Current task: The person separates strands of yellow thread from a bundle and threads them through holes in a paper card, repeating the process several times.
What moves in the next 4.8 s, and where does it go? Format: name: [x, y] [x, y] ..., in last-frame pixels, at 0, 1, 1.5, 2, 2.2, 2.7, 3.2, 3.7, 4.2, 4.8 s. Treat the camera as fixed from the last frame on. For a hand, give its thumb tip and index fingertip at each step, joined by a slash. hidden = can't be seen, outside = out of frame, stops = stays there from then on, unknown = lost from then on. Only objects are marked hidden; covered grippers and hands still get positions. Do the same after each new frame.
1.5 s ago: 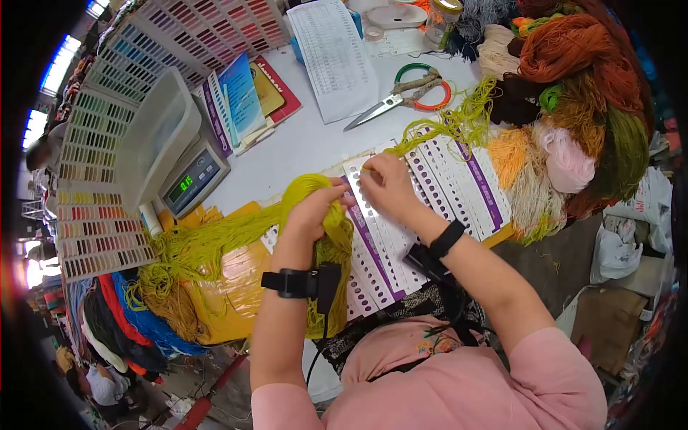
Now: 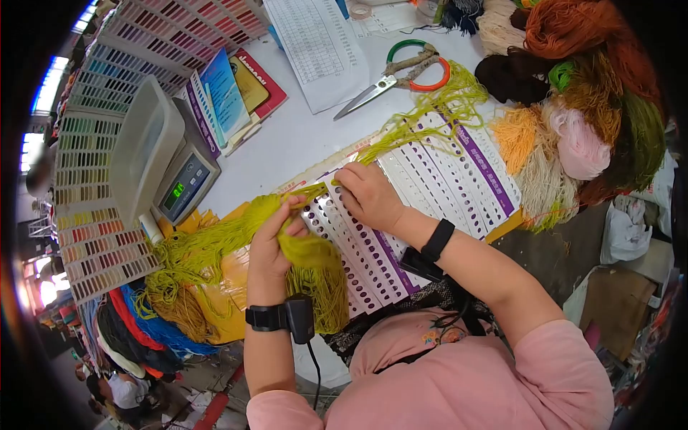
large yellow-green thread bundle: [304, 249] [202, 328] [288, 346] [289, 358] stops
thin bunch of yellow-green strands: [414, 125] [232, 237] hidden hidden hidden hidden hidden hidden hidden hidden
left hand: [288, 203]/[296, 194] [138, 295]/[147, 282] [262, 333]/[294, 301] [259, 348]/[296, 314] [278, 347]/[295, 314] [275, 345]/[294, 315] [269, 352]/[294, 325] [279, 343]/[293, 329] [268, 352]/[289, 321] [278, 348]/[291, 322]
right hand: [348, 192]/[342, 178] [335, 203]/[337, 182] [307, 318]/[309, 322] [305, 343]/[305, 345] [303, 342]/[301, 345] [302, 347]/[302, 348] [302, 349]/[297, 347] [300, 346]/[294, 342] [299, 343]/[293, 338] [300, 348]/[293, 345]

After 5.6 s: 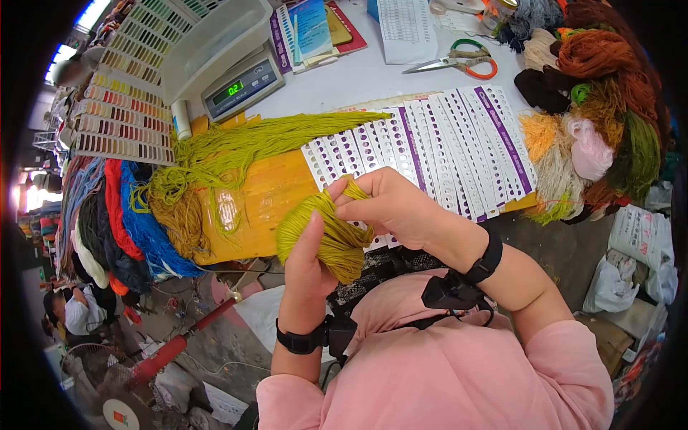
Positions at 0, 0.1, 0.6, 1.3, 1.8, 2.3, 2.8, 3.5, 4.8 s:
large yellow-green thread bundle: [327, 232] [325, 234] [322, 232] [320, 234] [320, 234] [291, 245] [261, 263] [383, 139] [378, 142]
thin bunch of yellow-green strands: hidden hidden hidden hidden hidden [351, 209] [441, 169] [513, 102] [489, 101]
left hand: [310, 211]/[341, 183] [310, 211]/[338, 184] [317, 206]/[331, 192] [317, 207]/[332, 193] [312, 205]/[331, 188] [301, 212]/[324, 207] [194, 272]/[195, 271] [396, 104]/[397, 105] [385, 105]/[385, 111]
right hand: [341, 206]/[330, 203] [338, 206]/[327, 201] [343, 199]/[331, 204] [342, 201]/[348, 211] [334, 208]/[333, 214] [368, 218]/[365, 221] [549, 110]/[546, 112] [428, 111]/[432, 106] [415, 126]/[419, 106]

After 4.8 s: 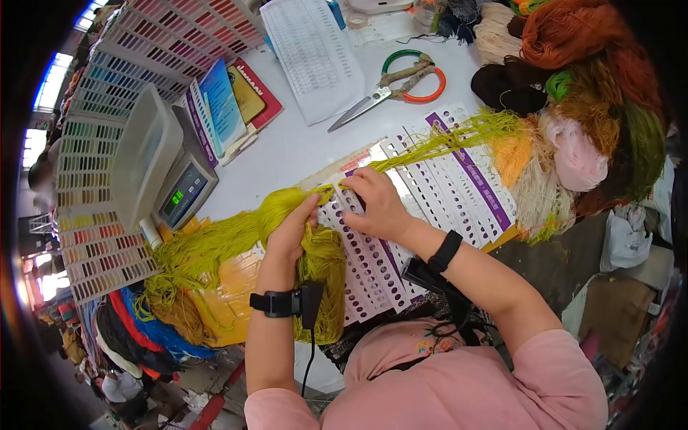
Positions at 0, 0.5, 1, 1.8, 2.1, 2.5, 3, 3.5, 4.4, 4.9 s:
large yellow-green thread bundle: [314, 242] [320, 241] [197, 311] [271, 365] [277, 359] [276, 367] [275, 363] stops
thin bunch of yellow-green strands: [435, 144] [424, 155] [236, 224] hidden hidden hidden hidden hidden hidden hidden
left hand: [310, 195]/[313, 201] [324, 205]/[325, 204] [126, 271]/[132, 269] [240, 351]/[281, 322] [274, 344]/[288, 319] [270, 351]/[284, 330] [271, 347]/[283, 329] [259, 346]/[287, 333] [277, 351]/[289, 334] [274, 347]/[284, 332]
right hand: [349, 210]/[348, 185] [353, 197]/[349, 182] [343, 208]/[344, 187] [293, 340]/[291, 343] [299, 349]/[295, 352] [297, 358]/[295, 359] [293, 359]/[290, 355] [298, 352]/[302, 353] stops

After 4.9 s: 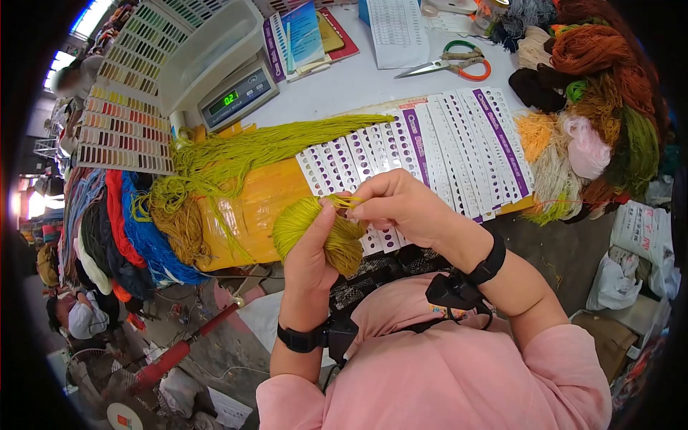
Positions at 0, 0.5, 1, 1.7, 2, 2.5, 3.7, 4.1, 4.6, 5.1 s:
large yellow-green thread bundle: [319, 232] [324, 236] [320, 237] [321, 235] [322, 240] [322, 238] [261, 288] [317, 175] [389, 132] [384, 135]
thin bunch of yellow-green strands: hidden hidden hidden hidden hidden hidden [494, 132] [532, 94] [505, 94] [495, 96]
left hand: [325, 207]/[340, 195] [298, 208]/[346, 187] [322, 211]/[342, 197] [321, 207]/[333, 196] [296, 212]/[337, 193] [300, 212]/[341, 192] [172, 304]/[173, 298] [300, 117]/[310, 113] [421, 116]/[419, 119] [415, 114]/[417, 115]
right hand: [356, 209]/[358, 213] [344, 215]/[341, 217] [351, 208]/[344, 212] [349, 221]/[347, 222] [362, 202]/[358, 205] [339, 218]/[334, 217] [626, 80]/[627, 86] [451, 102]/[449, 103] [436, 122]/[441, 111] [416, 134]/[420, 111]

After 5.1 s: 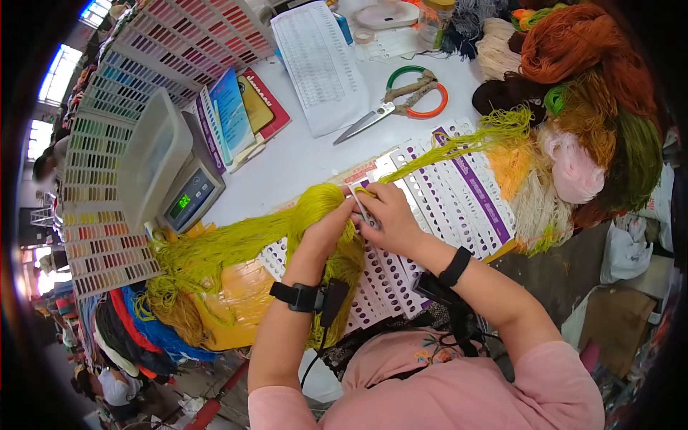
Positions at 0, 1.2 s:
large yellow-green thread bundle: [328, 231] [290, 281]
thin bunch of yellow-green strands: [451, 147] [344, 201]
left hand: [358, 196]/[361, 195] [255, 229]/[262, 240]

